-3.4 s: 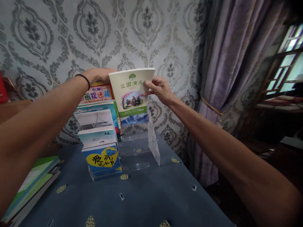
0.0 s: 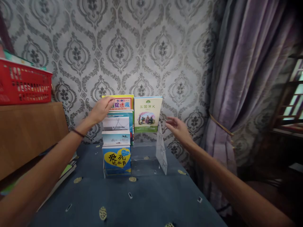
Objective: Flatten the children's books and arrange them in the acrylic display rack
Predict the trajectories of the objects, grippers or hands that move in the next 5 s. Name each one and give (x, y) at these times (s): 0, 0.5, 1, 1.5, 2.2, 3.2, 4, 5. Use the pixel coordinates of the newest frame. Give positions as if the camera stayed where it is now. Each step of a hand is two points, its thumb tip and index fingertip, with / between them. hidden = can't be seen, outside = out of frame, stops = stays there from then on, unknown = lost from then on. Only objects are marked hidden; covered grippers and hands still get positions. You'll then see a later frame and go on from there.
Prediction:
bright green hidden-picture book: (12, 188) (12, 188) outside (8, 187) outside outside outside outside
left hand: (114, 102)/(116, 103) (78, 176)/(82, 170) (47, 181)/(44, 173) (39, 194)/(46, 182) outside (45, 222)/(44, 212) outside/(48, 216) outside/(92, 219)
right hand: (163, 124)/(165, 119) (128, 209)/(125, 213) (89, 217)/(86, 220) (84, 222)/outside (88, 225)/(93, 205) outside/(88, 209) outside/(89, 205) (117, 195)/(120, 187)

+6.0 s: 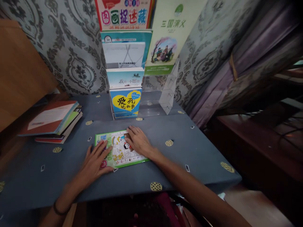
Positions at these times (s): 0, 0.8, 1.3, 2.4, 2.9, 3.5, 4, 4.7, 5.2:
bright green hidden-picture book: (121, 149) (125, 165) (126, 155) stops
left hand: (111, 163)/(112, 147) (108, 146)/(111, 139) (120, 137)/(122, 132) (112, 135)/(116, 130) (112, 137)/(115, 133) (113, 134)/(116, 132) (110, 132)/(115, 130) (107, 131)/(113, 126) (109, 132)/(114, 128)
right hand: (125, 138)/(124, 130) (143, 157)/(144, 161) (142, 148)/(140, 150) (131, 135)/(130, 129) (132, 134)/(132, 127) (134, 134)/(133, 127) (133, 133)/(133, 127) (131, 132)/(135, 124) (111, 190)/(107, 163)

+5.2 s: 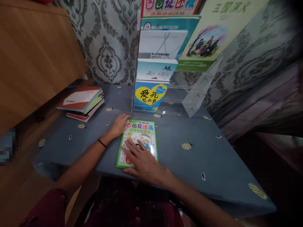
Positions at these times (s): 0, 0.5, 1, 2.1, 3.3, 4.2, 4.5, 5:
red-brown hidden-picture book: (80, 98) (80, 98) (80, 98) (80, 98) (78, 92) (78, 95) (79, 94) (76, 93)
left hand: (126, 121)/(131, 119) (127, 123)/(133, 122) (138, 136)/(143, 127) (140, 150)/(148, 147) (72, 102)/(75, 99) (76, 106)/(79, 103) (74, 105)/(78, 102) (30, 70)/(38, 75)
right hand: (123, 171)/(121, 148) (133, 147)/(130, 139) (145, 134)/(145, 124) (144, 138)/(140, 130) (139, 135)/(139, 126) stops

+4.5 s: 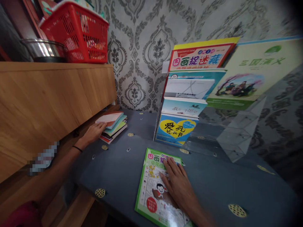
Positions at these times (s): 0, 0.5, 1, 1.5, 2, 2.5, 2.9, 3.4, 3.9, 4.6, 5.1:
red-brown hidden-picture book: (108, 118) (106, 117) (104, 117) (108, 121) (102, 100) (106, 112) (110, 120) (114, 131) (114, 129) stops
pink hidden-picture book: hidden (95, 106) (99, 105) (103, 104) (107, 102) (100, 95) (105, 93) hidden hidden hidden hidden
teal children's book: (118, 122) (118, 122) (118, 122) (118, 122) (108, 109) (98, 107) (100, 105) hidden hidden hidden hidden
left hand: (103, 127)/(106, 124) (83, 100)/(86, 103) (101, 121)/(104, 120) (100, 130)/(107, 127) (99, 109)/(98, 108) (90, 103)/(88, 103) (93, 104)/(91, 103) (104, 142)/(113, 138) (112, 143)/(114, 135) (149, 158)/(157, 154) (152, 160)/(157, 157)
right hand: (161, 172)/(161, 160) (161, 173)/(160, 161) (160, 172)/(160, 161) (161, 172)/(160, 161) (161, 172)/(161, 160) (161, 172)/(160, 160) (161, 172)/(160, 160) (161, 173)/(160, 160) (162, 174)/(161, 160) (157, 169)/(157, 156) (156, 168)/(162, 155)

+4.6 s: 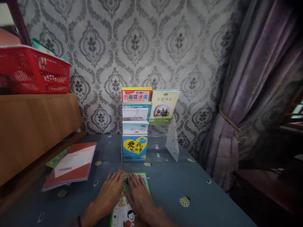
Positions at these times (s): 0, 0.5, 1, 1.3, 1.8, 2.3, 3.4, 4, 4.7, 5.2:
left hand: (118, 183)/(126, 176) (121, 185)/(126, 179) (122, 184)/(126, 179) (119, 182)/(124, 177) (119, 183)/(123, 177) (118, 184)/(123, 177) (115, 186)/(125, 178) (118, 186)/(125, 177) (82, 180)/(77, 163) (72, 170)/(73, 168)
right hand: (125, 192)/(125, 178) (125, 191)/(129, 175) (132, 186)/(135, 173) (139, 182)/(136, 174) (139, 226)/(137, 200) outside/(127, 222) (123, 223)/(122, 202) (130, 190)/(131, 176) stops

